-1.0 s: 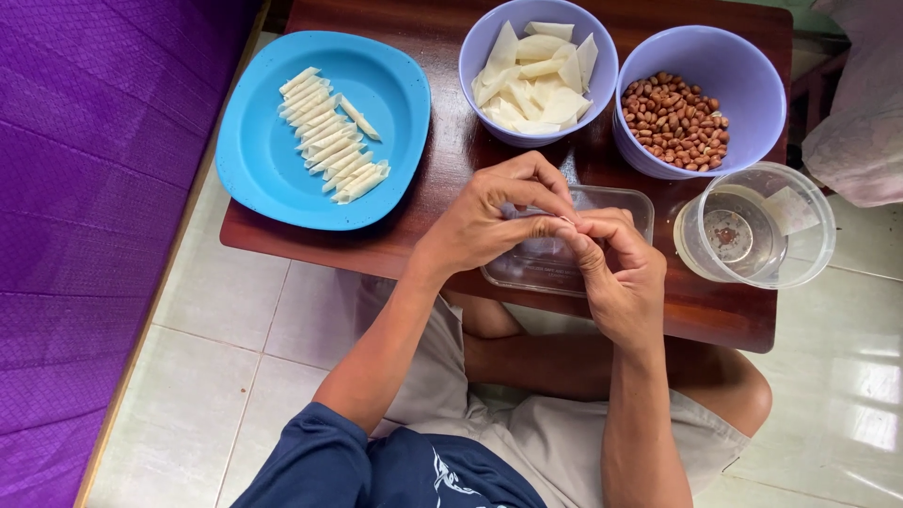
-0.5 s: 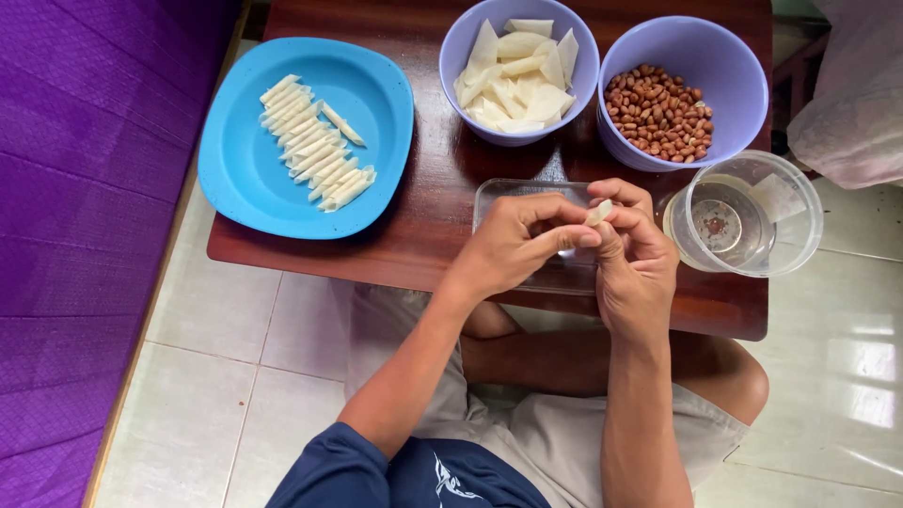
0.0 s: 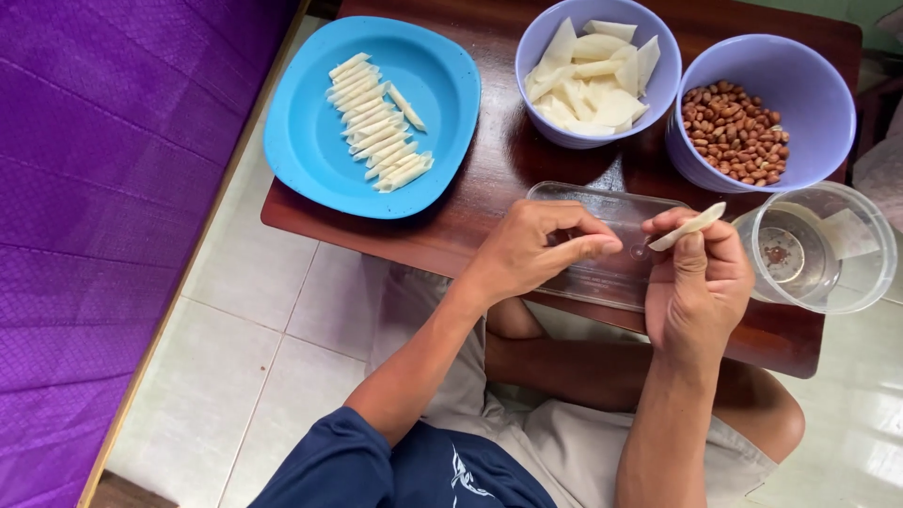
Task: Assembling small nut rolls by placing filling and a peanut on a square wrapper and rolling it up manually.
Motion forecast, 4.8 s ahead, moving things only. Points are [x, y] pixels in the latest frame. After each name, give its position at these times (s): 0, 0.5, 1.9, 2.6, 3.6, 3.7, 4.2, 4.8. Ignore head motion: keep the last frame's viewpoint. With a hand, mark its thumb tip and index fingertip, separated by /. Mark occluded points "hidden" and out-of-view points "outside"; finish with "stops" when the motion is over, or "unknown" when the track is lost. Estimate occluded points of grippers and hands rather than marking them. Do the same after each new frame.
small white nut roll: [687, 226] [645, 216] [376, 72] [382, 92] [396, 79] stops
thin white square wrapper: hidden hidden hidden hidden hidden hidden outside [580, 44]
left hand: [609, 248]/[613, 244] [627, 238]/[632, 204] [317, 54]/[312, 26] [340, 69]/[336, 37] outside outside [595, 4]/outside [596, 15]/outside
right hand: [685, 236]/[682, 225] [644, 227]/[635, 226] [391, 83]/[393, 82] [390, 83]/[398, 89] [570, 71]/[555, 20] [557, 71]/[553, 57] [623, 14]/outside [599, 27]/[589, 21]

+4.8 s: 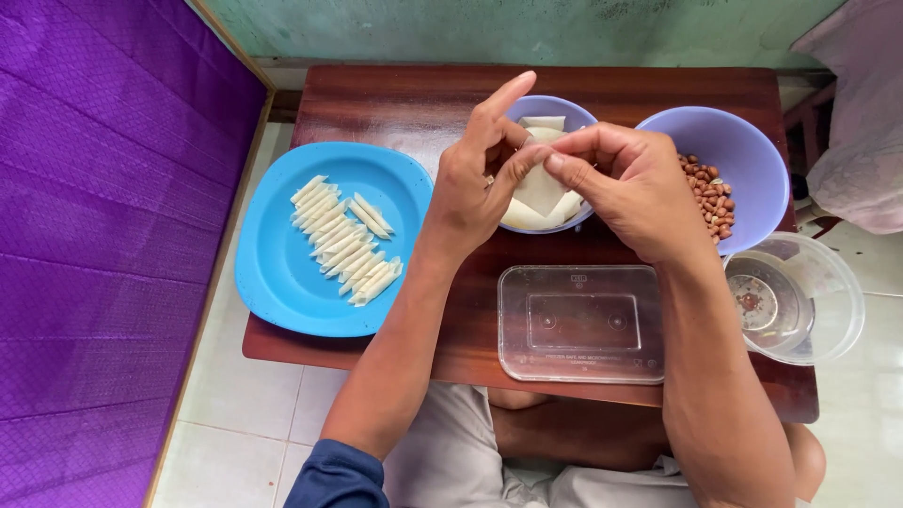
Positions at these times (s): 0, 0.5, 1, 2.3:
thin white square wrapper: [540, 181] [555, 163] [551, 160] [564, 181]
left hand: [549, 155]/[525, 80] [551, 167]/[551, 134] [536, 153]/[540, 148] [560, 175]/[558, 131]
right hand: [554, 166]/[544, 158] [558, 154]/[556, 147] [563, 152]/[561, 146] [566, 147]/[566, 146]

